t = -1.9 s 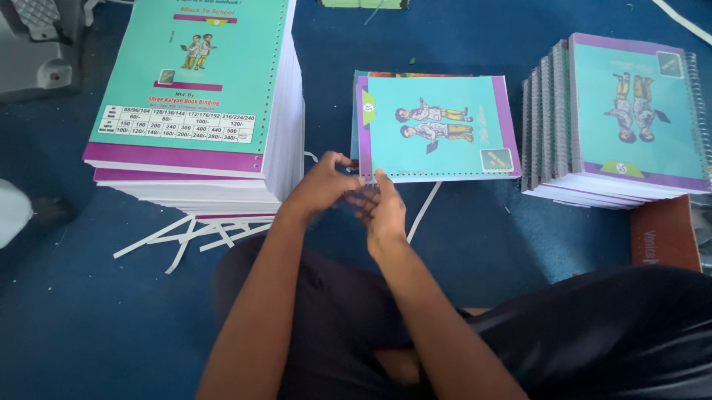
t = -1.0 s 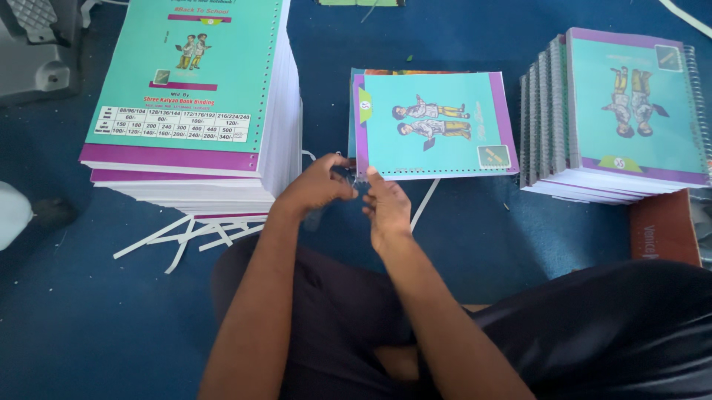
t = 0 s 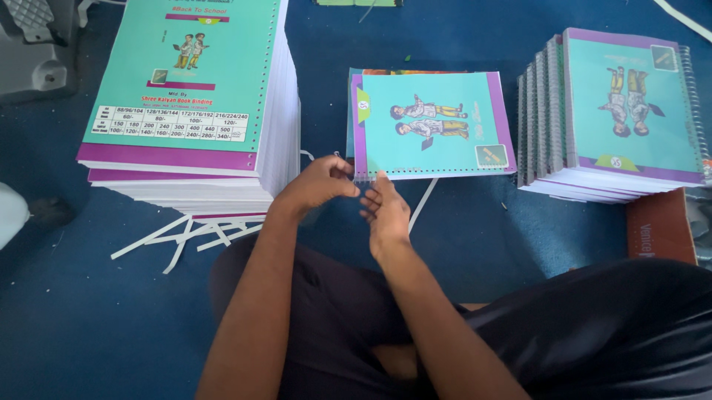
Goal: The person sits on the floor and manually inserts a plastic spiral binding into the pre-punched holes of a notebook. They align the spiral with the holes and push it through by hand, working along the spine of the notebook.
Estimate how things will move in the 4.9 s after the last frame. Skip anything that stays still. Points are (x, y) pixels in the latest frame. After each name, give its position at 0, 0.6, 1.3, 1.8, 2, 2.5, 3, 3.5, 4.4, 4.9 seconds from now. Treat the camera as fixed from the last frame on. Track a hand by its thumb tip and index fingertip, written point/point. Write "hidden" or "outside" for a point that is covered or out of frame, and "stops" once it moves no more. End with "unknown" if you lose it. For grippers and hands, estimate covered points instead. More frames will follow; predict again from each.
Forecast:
clear plastic spiral coil: (360, 181) (341, 190) (339, 192) (338, 193) (350, 186) (355, 184) (353, 184) (349, 186) (342, 190) (351, 185)
left hand: (353, 189)/(354, 173) (356, 168)/(350, 169) (361, 172)/(349, 164) (361, 175)/(348, 164) (359, 181)/(350, 163) (358, 180)/(349, 163) (361, 177)/(350, 162) (361, 174)/(352, 168) (361, 172)/(351, 168) (363, 182)/(352, 161)
right hand: (384, 176)/(370, 184) (388, 171)/(369, 171) (376, 172)/(378, 172) (374, 172)/(378, 176) (378, 171)/(373, 180) (394, 169)/(371, 188) (389, 169)/(373, 173) (380, 168)/(374, 172) (381, 169)/(375, 178) (398, 167)/(378, 184)

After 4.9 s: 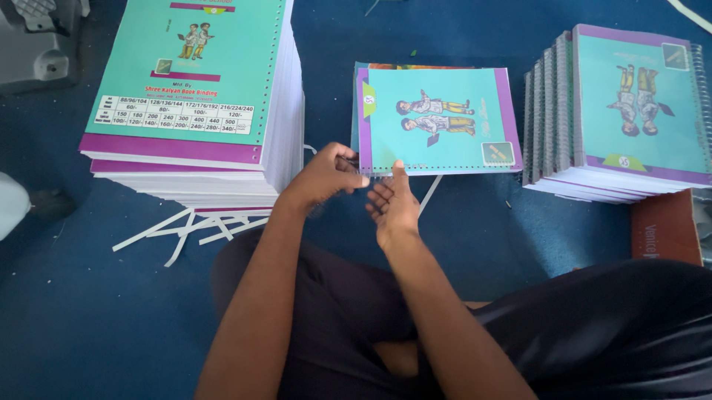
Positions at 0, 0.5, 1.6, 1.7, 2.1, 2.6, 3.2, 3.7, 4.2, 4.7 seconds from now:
left hand: (366, 179)/(356, 158) (364, 178)/(350, 156) (365, 179)/(356, 156) (364, 179)/(355, 158) (365, 180)/(355, 156) (370, 180)/(358, 166) (366, 179)/(358, 180) (369, 181)/(357, 174) (361, 163)/(352, 177) (354, 161)/(356, 169)
right hand: (402, 164)/(380, 181) (399, 156)/(383, 174) (386, 164)/(374, 179) (397, 166)/(379, 176) (397, 158)/(376, 176) (388, 163)/(380, 174) (385, 162)/(383, 171) (386, 165)/(380, 176) (403, 165)/(384, 173) (399, 160)/(379, 180)

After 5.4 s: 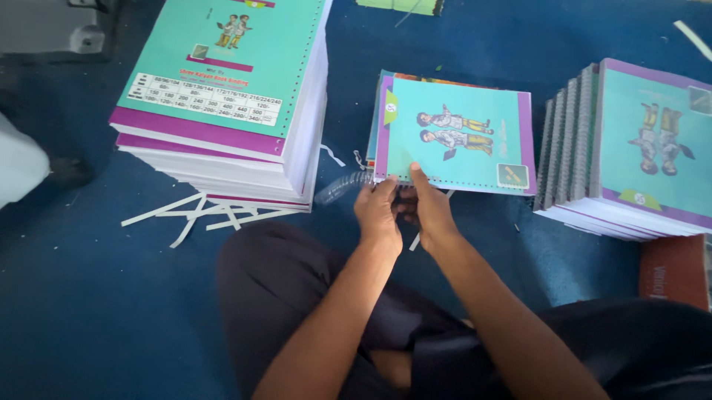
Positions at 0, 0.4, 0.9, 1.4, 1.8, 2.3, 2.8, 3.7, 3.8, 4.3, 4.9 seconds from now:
left hand: (394, 179)/(389, 176) (396, 166)/(391, 177) (392, 175)/(383, 170) (391, 166)/(388, 178) (386, 168)/(377, 174) (380, 174)/(367, 171) (382, 163)/(376, 177) (391, 173)/(380, 170) (391, 176)/(380, 169) (388, 164)/(382, 168) (388, 163)/(380, 176)
right hand: (418, 167)/(407, 191) (407, 189)/(405, 176) (417, 180)/(414, 180) (407, 186)/(411, 174) (413, 175)/(404, 178) (423, 176)/(408, 184) (425, 174)/(408, 179) (424, 178)/(407, 181) (424, 175)/(408, 185) (417, 178)/(419, 173) (411, 177)/(416, 172)

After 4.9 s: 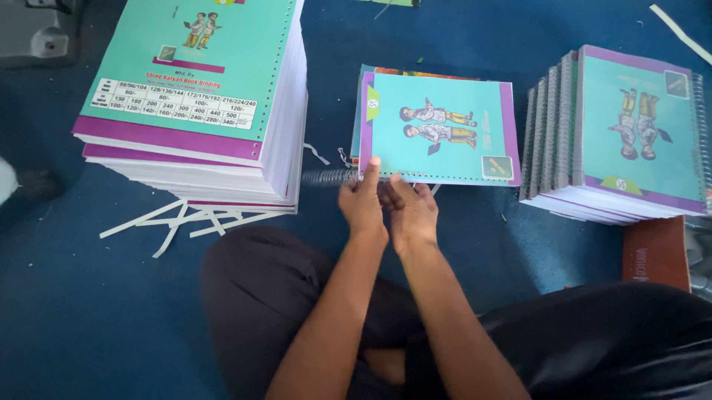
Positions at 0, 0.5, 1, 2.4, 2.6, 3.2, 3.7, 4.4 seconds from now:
left hand: (374, 163)/(367, 175) (379, 167)/(369, 177) (378, 177)/(366, 167) (370, 175)/(362, 176) (370, 168)/(361, 178) (363, 166)/(365, 177) (377, 169)/(365, 173) (380, 170)/(360, 171)
right hand: (397, 176)/(402, 172) (416, 178)/(404, 178) (417, 174)/(402, 184) (403, 172)/(400, 185) (403, 173)/(398, 186) (418, 177)/(401, 180) (426, 168)/(407, 182) (412, 172)/(410, 167)

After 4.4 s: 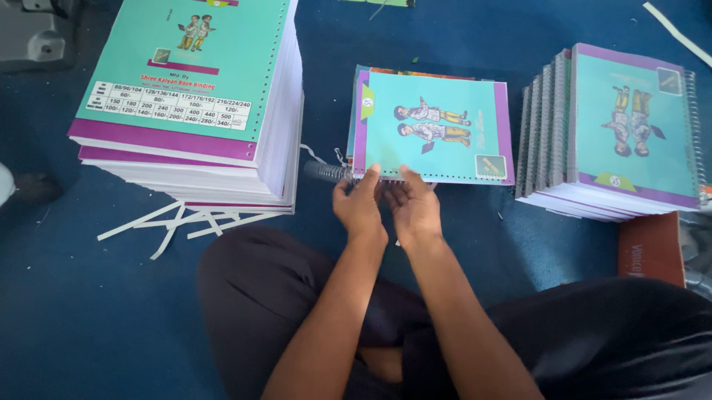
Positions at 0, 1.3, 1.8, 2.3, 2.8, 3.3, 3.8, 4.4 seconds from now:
left hand: (376, 169)/(356, 171) (370, 168)/(372, 178) (370, 174)/(364, 170) (363, 165)/(366, 173) (364, 160)/(367, 176) (365, 161)/(362, 178) (373, 169)/(371, 173) (367, 173)/(363, 168)
right hand: (408, 170)/(405, 166) (411, 172)/(398, 174) (424, 162)/(403, 181) (408, 171)/(407, 173) (398, 177)/(401, 169) (413, 176)/(405, 172) (417, 164)/(404, 187) (429, 160)/(404, 180)

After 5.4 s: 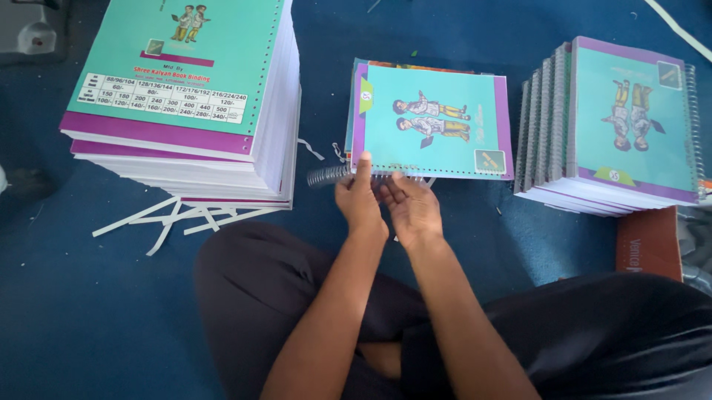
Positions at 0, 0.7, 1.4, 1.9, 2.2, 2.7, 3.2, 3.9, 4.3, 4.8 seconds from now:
right hand: (399, 172)/(401, 164) (405, 168)/(403, 170) (432, 176)/(409, 175) (433, 166)/(408, 181) (441, 165)/(411, 173) (428, 169)/(415, 177) (418, 172)/(417, 172) (417, 169)/(415, 176) (411, 176)/(408, 174) (440, 181)/(414, 180)

